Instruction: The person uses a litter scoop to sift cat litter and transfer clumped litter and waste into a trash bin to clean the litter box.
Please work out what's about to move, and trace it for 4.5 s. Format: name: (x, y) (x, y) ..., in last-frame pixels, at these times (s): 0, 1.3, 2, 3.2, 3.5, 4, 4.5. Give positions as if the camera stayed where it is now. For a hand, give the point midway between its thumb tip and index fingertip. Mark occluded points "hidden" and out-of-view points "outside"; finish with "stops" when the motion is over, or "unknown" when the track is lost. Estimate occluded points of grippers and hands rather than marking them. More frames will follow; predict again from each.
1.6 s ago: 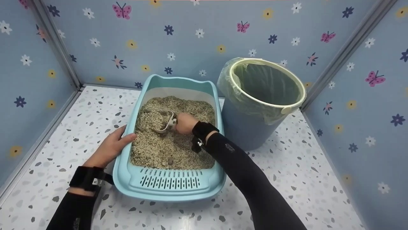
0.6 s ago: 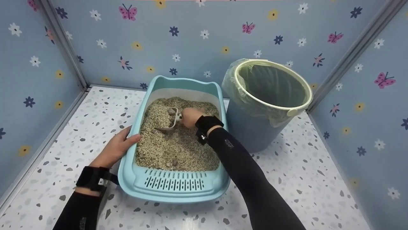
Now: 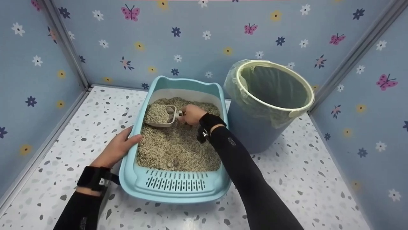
white slotted litter scoop: (161, 116) (164, 113) (173, 109) (198, 124) (200, 123) (203, 127) (195, 125)
right hand: (176, 116) (180, 118) (191, 120) (217, 135) (217, 134) (221, 136) (216, 137)

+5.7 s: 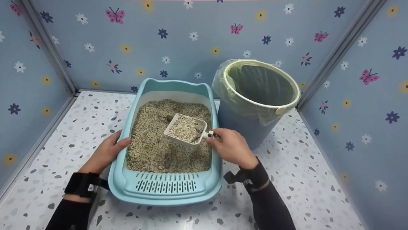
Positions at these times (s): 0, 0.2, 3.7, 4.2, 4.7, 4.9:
white slotted litter scoop: (186, 130) (182, 133) hidden (192, 140) (190, 140) (188, 141)

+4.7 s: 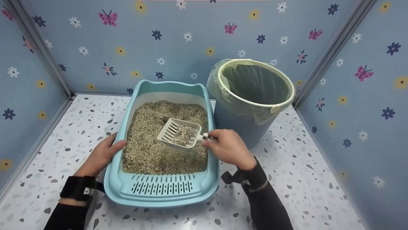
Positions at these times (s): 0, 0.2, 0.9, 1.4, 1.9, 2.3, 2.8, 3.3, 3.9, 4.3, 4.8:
white slotted litter scoop: (184, 141) (183, 141) (188, 141) (182, 137) (191, 145) (188, 141) (186, 137) (187, 142) (185, 145) (183, 140) (198, 117)
gray litter clumps: (191, 139) (189, 140) (188, 139) (182, 135) (191, 143) (188, 138) (185, 135) (186, 139) (184, 143) (183, 139) (197, 115)

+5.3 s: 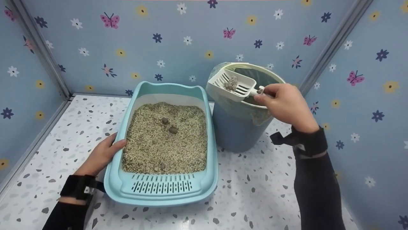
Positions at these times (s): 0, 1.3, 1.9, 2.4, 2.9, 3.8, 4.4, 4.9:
white slotted litter scoop: (232, 85) (254, 80) (254, 81) (255, 77) (242, 73) (187, 129) (192, 141) (183, 139)
gray litter clumps: (231, 84) (248, 89) hidden hidden hidden hidden hidden hidden
right hand: (254, 97) (273, 88) (277, 88) (274, 86) (261, 87) (203, 125) (196, 124) (189, 126)

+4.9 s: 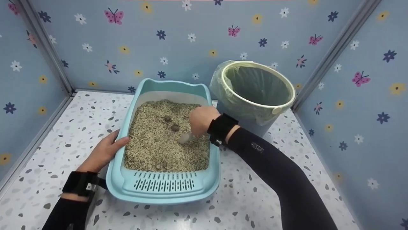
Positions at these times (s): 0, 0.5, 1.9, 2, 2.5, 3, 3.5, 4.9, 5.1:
white slotted litter scoop: (186, 137) (178, 134) (160, 119) (160, 119) (159, 117) (158, 117) (156, 107) (171, 104) (175, 106)
dark brown waste clumps: (171, 123) (171, 123) (158, 116) (157, 116) (157, 116) (156, 115) (153, 110) (174, 111) (181, 113)
right hand: (192, 124) (188, 123) (169, 122) (168, 122) (167, 122) (165, 120) (164, 119) (185, 114) (191, 117)

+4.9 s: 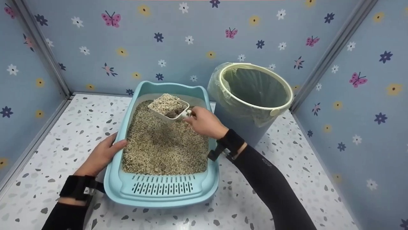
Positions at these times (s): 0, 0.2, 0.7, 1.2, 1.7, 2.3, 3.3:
white slotted litter scoop: (169, 107) (173, 109) (185, 121) (186, 125) (184, 128) (182, 136) (179, 134)
dark brown waste clumps: (172, 114) (179, 115) (192, 127) (195, 130) (193, 133) (192, 139) (190, 137)
right hand: (183, 117) (189, 119) (201, 131) (203, 134) (204, 137) (204, 141) (203, 140)

